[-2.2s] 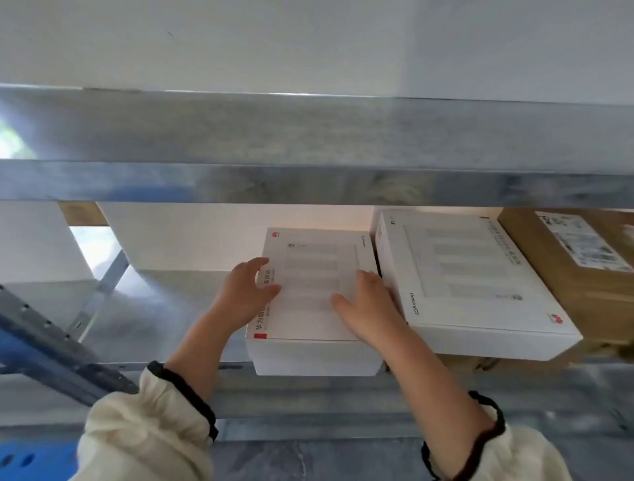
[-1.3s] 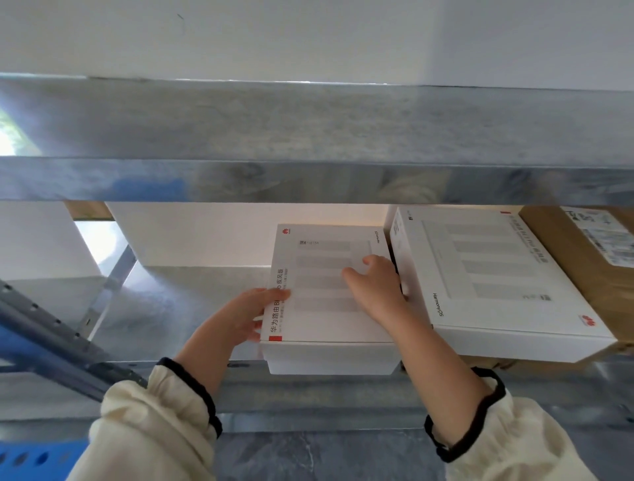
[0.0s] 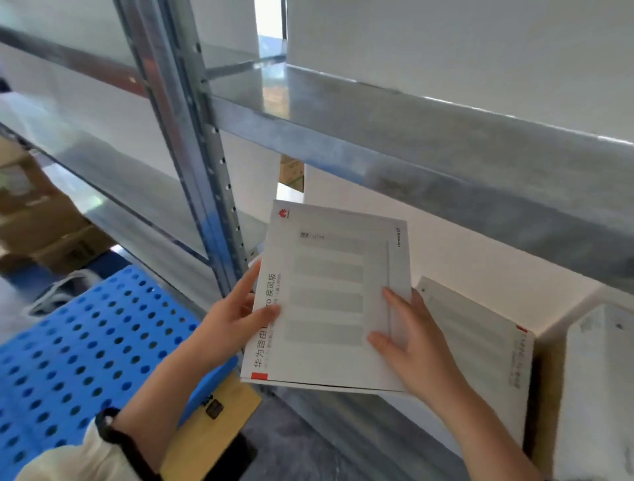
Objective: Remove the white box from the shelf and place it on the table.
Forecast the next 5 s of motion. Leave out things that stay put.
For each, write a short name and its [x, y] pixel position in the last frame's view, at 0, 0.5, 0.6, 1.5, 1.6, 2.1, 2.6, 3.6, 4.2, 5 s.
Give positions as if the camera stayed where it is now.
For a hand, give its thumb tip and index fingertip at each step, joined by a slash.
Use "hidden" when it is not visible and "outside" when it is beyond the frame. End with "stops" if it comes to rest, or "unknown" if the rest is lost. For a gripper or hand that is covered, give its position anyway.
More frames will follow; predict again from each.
white Huawei router box: [332, 296] [142, 354] [81, 372] outside outside outside outside hidden hidden hidden
white Huawei router box: [475, 362] [475, 362] [475, 362] [475, 362] [475, 362] [475, 362] [475, 362] [475, 362] [475, 362] [448, 361]
left hand: [279, 304]/[265, 249] [63, 400]/[23, 343] outside outside outside outside outside [196, 329]/[194, 277] [412, 388]/[418, 329] [388, 408]/[408, 334]
right hand: [368, 333]/[379, 287] [188, 373]/[194, 315] [123, 388]/[134, 325] outside outside outside outside [291, 324]/[314, 279] [448, 385]/[468, 368] [425, 400]/[478, 369]

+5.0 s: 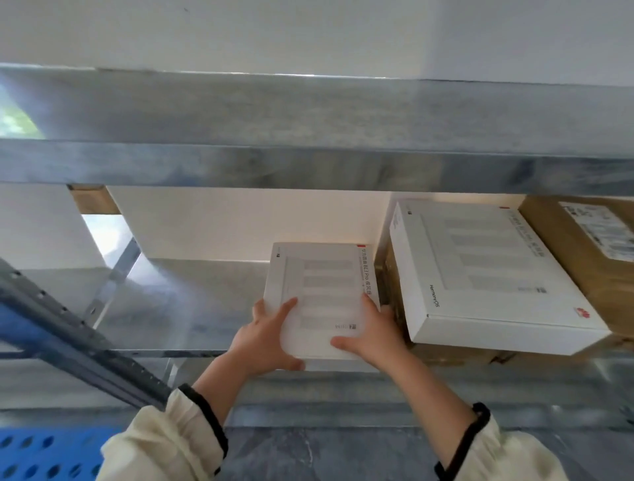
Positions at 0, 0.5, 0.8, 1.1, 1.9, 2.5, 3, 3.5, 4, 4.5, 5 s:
white Huawei router box: [321, 300] [241, 339] [111, 459] outside outside outside outside outside outside outside outside
left hand: [303, 366]/[294, 295] [241, 425]/[198, 347] outside outside unknown
right hand: [325, 341]/[355, 292] [270, 399]/[278, 305] outside/[145, 402] outside outside outside outside outside outside outside outside

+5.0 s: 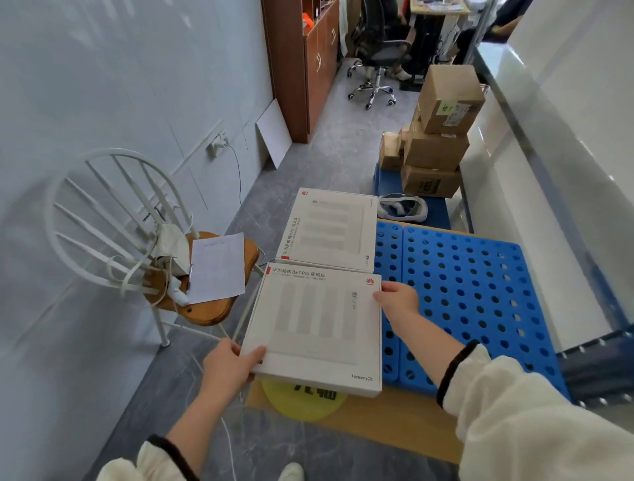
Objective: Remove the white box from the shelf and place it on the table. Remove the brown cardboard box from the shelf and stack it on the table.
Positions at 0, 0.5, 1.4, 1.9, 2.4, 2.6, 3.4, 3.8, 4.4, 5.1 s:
left hand: [264, 349]/[246, 356] [279, 259]/[271, 255] [302, 222]/[292, 231] [295, 208]/[294, 211] [287, 224]/[286, 225] [280, 241]/[275, 252] [289, 236]/[282, 239] [502, 317]/[491, 280] unknown
right hand: [379, 297]/[371, 288] [381, 260]/[388, 258] [385, 203]/[386, 208] [375, 240]/[382, 244] [370, 256]/[376, 258] [375, 260]/[380, 268] [378, 256]/[383, 263] [566, 349]/[585, 353] unknown

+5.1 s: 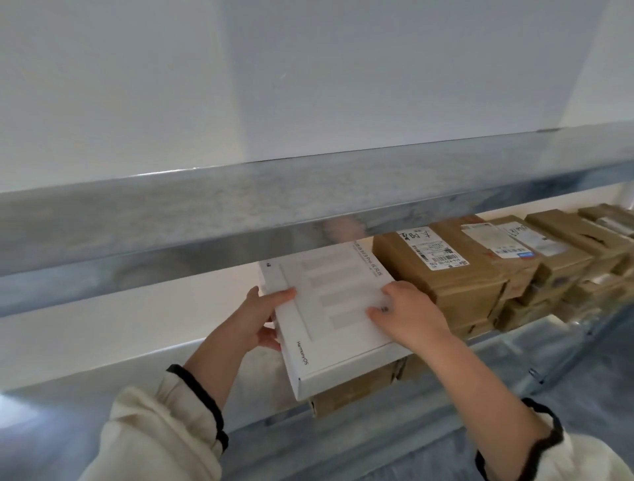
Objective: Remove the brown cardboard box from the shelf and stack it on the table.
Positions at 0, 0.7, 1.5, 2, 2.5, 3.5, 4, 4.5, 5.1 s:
white Huawei router box: [335, 307] [186, 368] outside hidden hidden outside outside stops
brown cardboard box with fragile symbol: [352, 391] [352, 391] [352, 391] [352, 391] [352, 391] [352, 391] [352, 391] [352, 391] [331, 342]
left hand: [297, 294]/[282, 294] [130, 419]/[109, 424] unknown
right hand: [367, 302]/[378, 290] [256, 327]/[260, 298] outside unknown

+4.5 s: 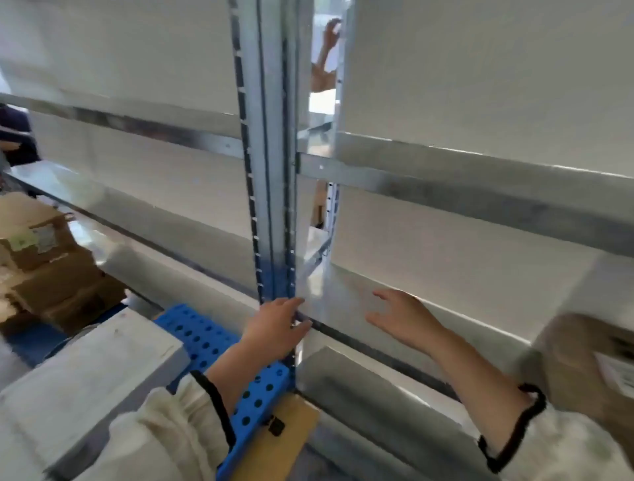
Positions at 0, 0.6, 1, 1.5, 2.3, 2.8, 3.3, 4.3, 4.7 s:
brown cardboard box with fragile symbol: [589, 372] outside outside outside [477, 405] [251, 426] [169, 443] [175, 440] [179, 443]
left hand: [310, 318]/[305, 292] outside outside outside/[631, 413] [433, 428]/[388, 405] [233, 461]/[195, 453] outside/[139, 480] outside/[137, 480] outside
right hand: [365, 311]/[370, 287] outside outside outside [488, 446]/[484, 375] [280, 452]/[280, 378] [208, 462]/[208, 392] [212, 460]/[212, 392] [210, 455]/[213, 387]

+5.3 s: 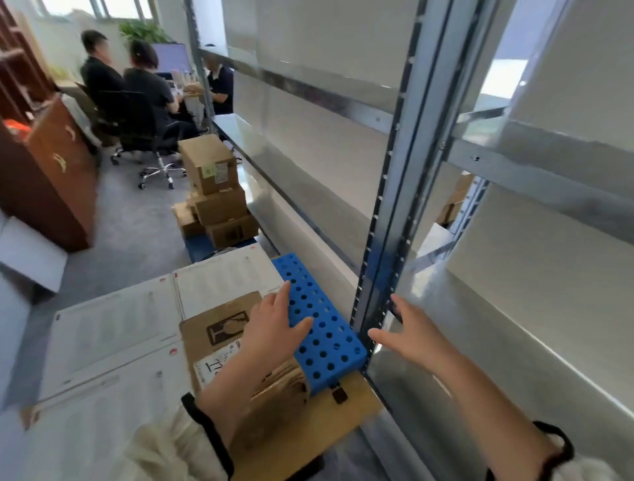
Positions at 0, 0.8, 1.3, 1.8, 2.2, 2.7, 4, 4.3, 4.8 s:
brown cardboard box with white label: hidden hidden hidden hidden hidden outside [338, 294] [335, 310] [326, 321]
left hand: [311, 313]/[285, 276] outside unknown

